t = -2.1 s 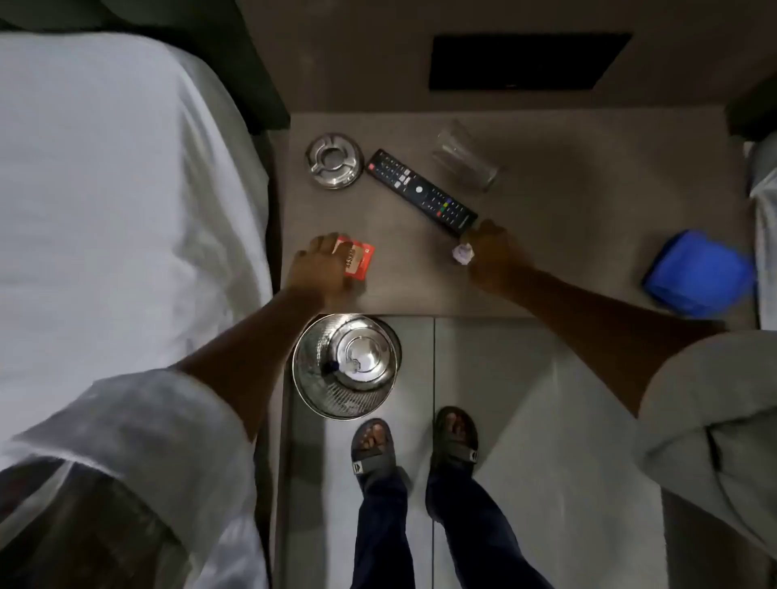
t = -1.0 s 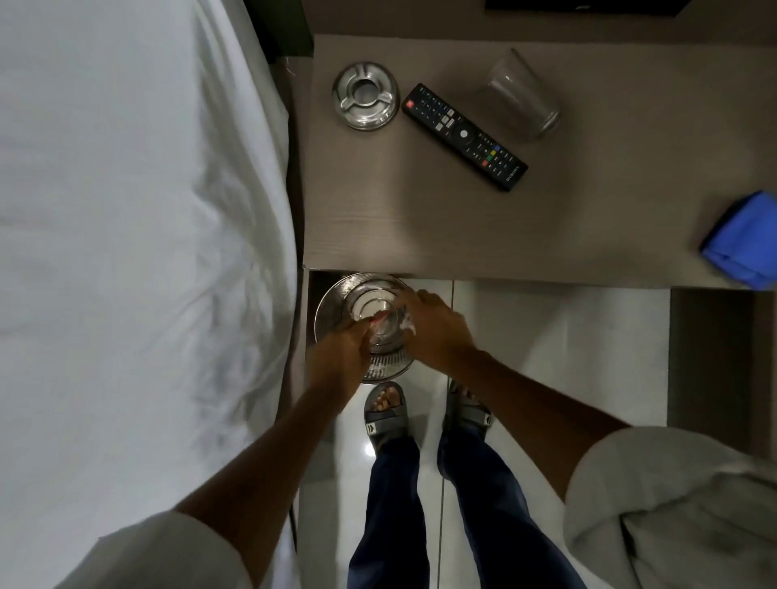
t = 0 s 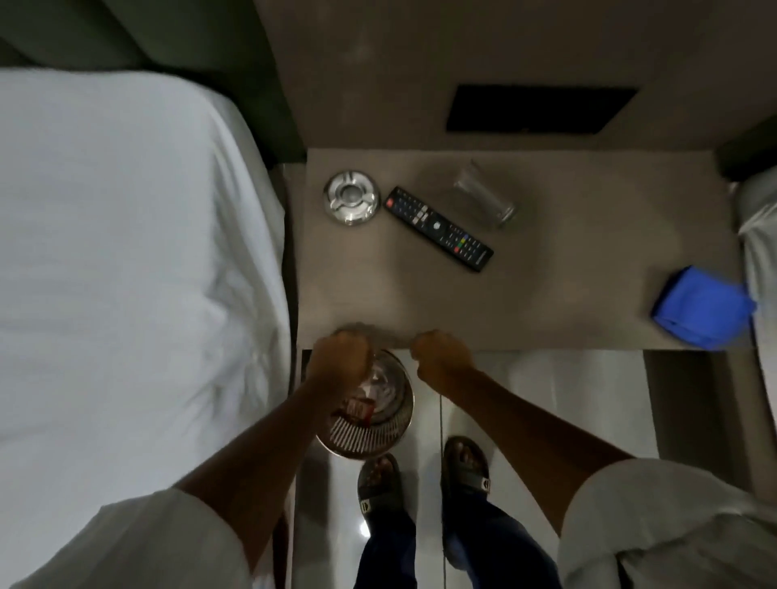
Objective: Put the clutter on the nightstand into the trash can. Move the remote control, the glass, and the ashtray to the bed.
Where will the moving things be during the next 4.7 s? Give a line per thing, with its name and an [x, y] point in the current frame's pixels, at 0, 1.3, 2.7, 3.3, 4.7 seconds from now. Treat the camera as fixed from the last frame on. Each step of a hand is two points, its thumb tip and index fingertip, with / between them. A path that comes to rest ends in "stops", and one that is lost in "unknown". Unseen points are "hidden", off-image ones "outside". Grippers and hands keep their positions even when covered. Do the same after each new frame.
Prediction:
black remote control: [438, 228] [450, 231] outside outside outside
clear drinking glass: [484, 194] [487, 215] outside stops
round metal ashtray: [351, 198] [351, 198] [351, 198] [346, 188] [196, 141]
left hand: [373, 346]/[362, 350] [467, 250]/[463, 247] outside [320, 209]/[312, 187] [180, 167]/[172, 152]
right hand: [424, 358]/[416, 353] [503, 245]/[513, 230] outside/[33, 229] [354, 197]/[360, 185] [230, 151]/[242, 128]

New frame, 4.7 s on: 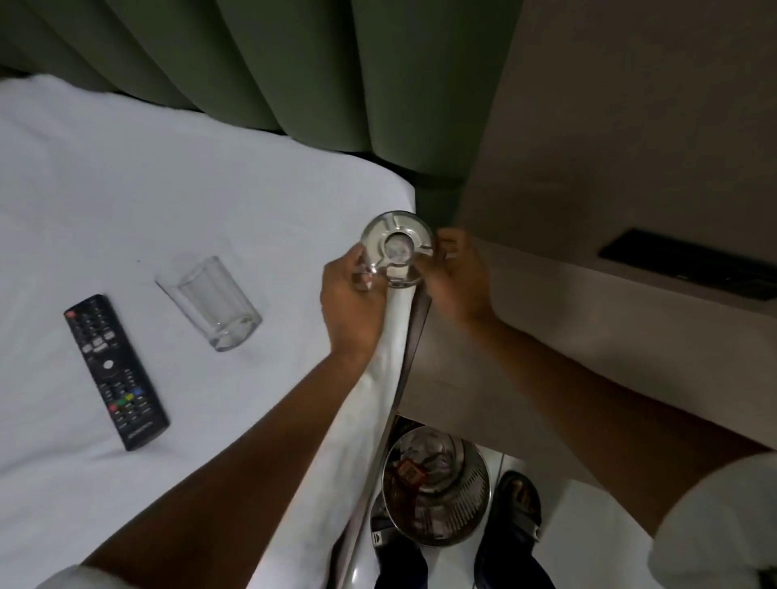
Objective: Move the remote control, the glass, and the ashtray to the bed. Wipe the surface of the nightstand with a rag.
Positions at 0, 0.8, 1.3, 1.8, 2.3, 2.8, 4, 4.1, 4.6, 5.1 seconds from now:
round metal ashtray: [397, 249] [293, 244] stops
blue rag: outside outside outside outside [607, 430] outside [653, 368] [602, 356] outside outside
left hand: [378, 268]/[374, 253] [386, 337]/[400, 308] [545, 456]/[531, 409] [507, 422]/[478, 372] [521, 429]/[488, 376] [509, 419]/[501, 372] [504, 419]/[497, 371] [505, 417]/[498, 368] [503, 419]/[494, 370] [511, 419]/[501, 370]
right hand: [417, 259]/[430, 241] [453, 325]/[485, 295] [753, 506]/outside [767, 508]/outside [599, 450]/[611, 419] [774, 487]/outside [632, 380]/[653, 355] [590, 376]/[601, 347] outside [746, 342]/outside

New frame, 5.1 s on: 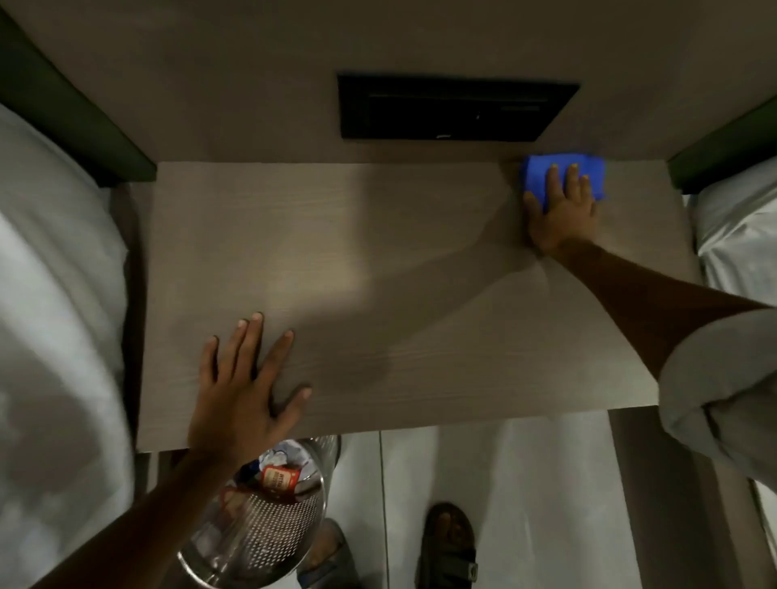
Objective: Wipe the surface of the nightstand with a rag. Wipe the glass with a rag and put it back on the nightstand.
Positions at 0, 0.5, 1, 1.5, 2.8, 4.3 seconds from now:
blue rag: [563, 186] [287, 198] [215, 251] [243, 312] [278, 419] [716, 490]
left hand: [305, 388]/[281, 331] [306, 388]/[286, 333] [202, 434]/[156, 392] [196, 478]/[159, 435] [245, 473]/[221, 419] [614, 436]/[598, 381]
right hand: [530, 195]/[556, 168] [279, 213]/[290, 180] [225, 267]/[229, 225] [239, 320]/[255, 277] [278, 430]/[290, 375] [655, 452]/[619, 415]

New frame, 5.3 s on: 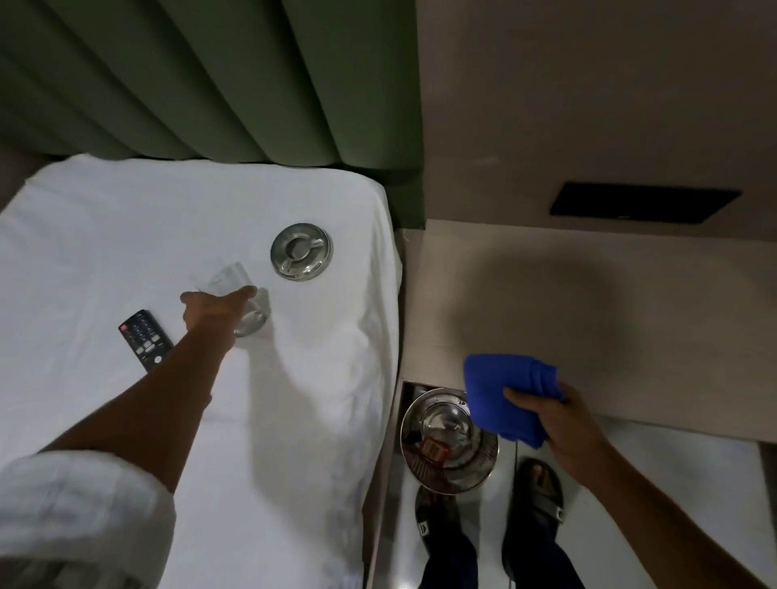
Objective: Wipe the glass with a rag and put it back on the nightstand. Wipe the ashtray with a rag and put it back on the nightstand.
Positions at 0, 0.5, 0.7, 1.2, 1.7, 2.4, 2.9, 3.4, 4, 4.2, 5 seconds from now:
clear drinking glass: [236, 300] [428, 335] [466, 342] [491, 331] [503, 300] [494, 272] [461, 224] [457, 228] stops
round metal ashtray: [301, 251] [301, 251] [301, 251] [301, 251] [301, 251] [301, 251] [301, 251] [301, 251] [308, 247] [323, 243] [423, 289]
blue rag: [510, 396] [476, 323] [510, 307] [546, 314] [563, 364] [596, 297] [621, 297] [614, 311] [549, 349] [521, 352] [454, 292]
left hand: [259, 285]/[207, 300] [452, 339]/[443, 325] [499, 321]/[503, 337] [508, 297]/[517, 329] [500, 279]/[543, 312] [512, 254]/[518, 257] [468, 233]/[458, 212] [470, 215]/[451, 179] [300, 247]/[281, 274] [302, 256]/[289, 271] [419, 296]/[402, 269]
right hand: [507, 394]/[508, 373] [465, 343]/[476, 300] [500, 325]/[510, 279] [526, 332]/[544, 287] [549, 403]/[558, 342] [584, 315]/[611, 271] [608, 322]/[651, 265] [619, 313]/[613, 293] [554, 352]/[548, 331] [525, 357]/[524, 329] [448, 318]/[461, 268]

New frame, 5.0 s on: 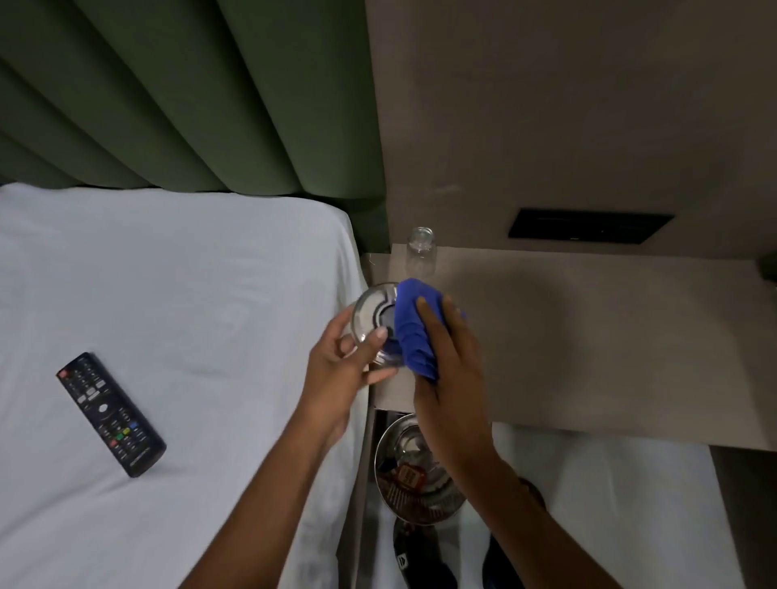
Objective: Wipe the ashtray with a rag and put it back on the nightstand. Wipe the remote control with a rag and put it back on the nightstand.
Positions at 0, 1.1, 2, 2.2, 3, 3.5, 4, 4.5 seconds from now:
black remote control: [110, 413] [110, 413] hidden hidden [105, 406] [216, 393] [417, 413] [430, 347]
round metal ashtray: [388, 323] [479, 324] [479, 264] stops
blue rag: [419, 325] [506, 359] [574, 369] [581, 360] [427, 402] [370, 423] [434, 338] [445, 419]
left hand: [385, 330]/[368, 301] [460, 350]/[451, 322] [478, 274]/[476, 275] [484, 271]/[481, 276] [153, 419]/[93, 431] [240, 425]/[226, 414] [408, 396]/[440, 405] [418, 359]/[443, 360]
right hand: [414, 352]/[425, 301] [501, 406]/[488, 343] [582, 392]/[571, 353] [588, 383]/[583, 340] [431, 406]/[425, 369] [377, 426]/[368, 385] [429, 373]/[435, 315] [459, 463]/[450, 410]

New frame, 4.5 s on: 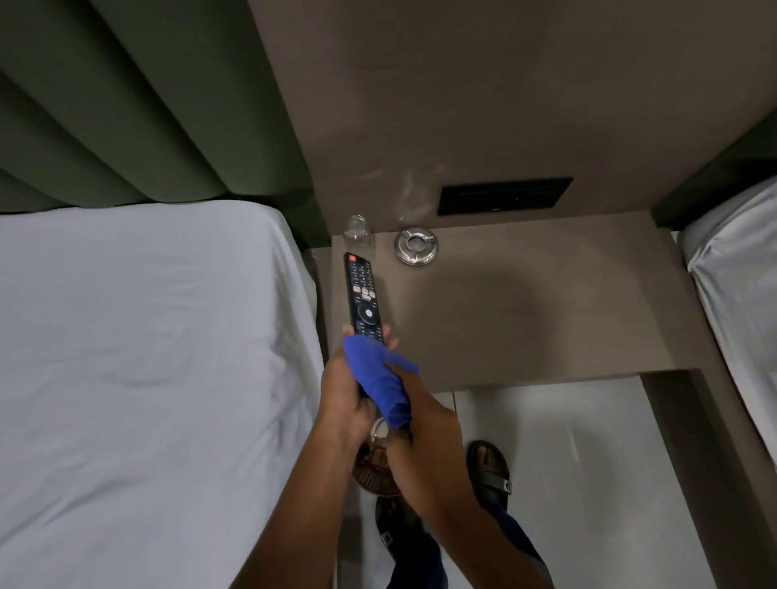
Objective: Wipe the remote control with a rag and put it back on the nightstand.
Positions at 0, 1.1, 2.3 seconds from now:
black remote control: [369, 322] [491, 306] [498, 282]
blue rag: [380, 378] [505, 356] [663, 333]
left hand: [355, 332]/[380, 330] [468, 319]/[457, 318] [484, 335]/[457, 319]
right hand: [397, 414]/[384, 370] [511, 364]/[509, 343] [691, 329]/[693, 325]

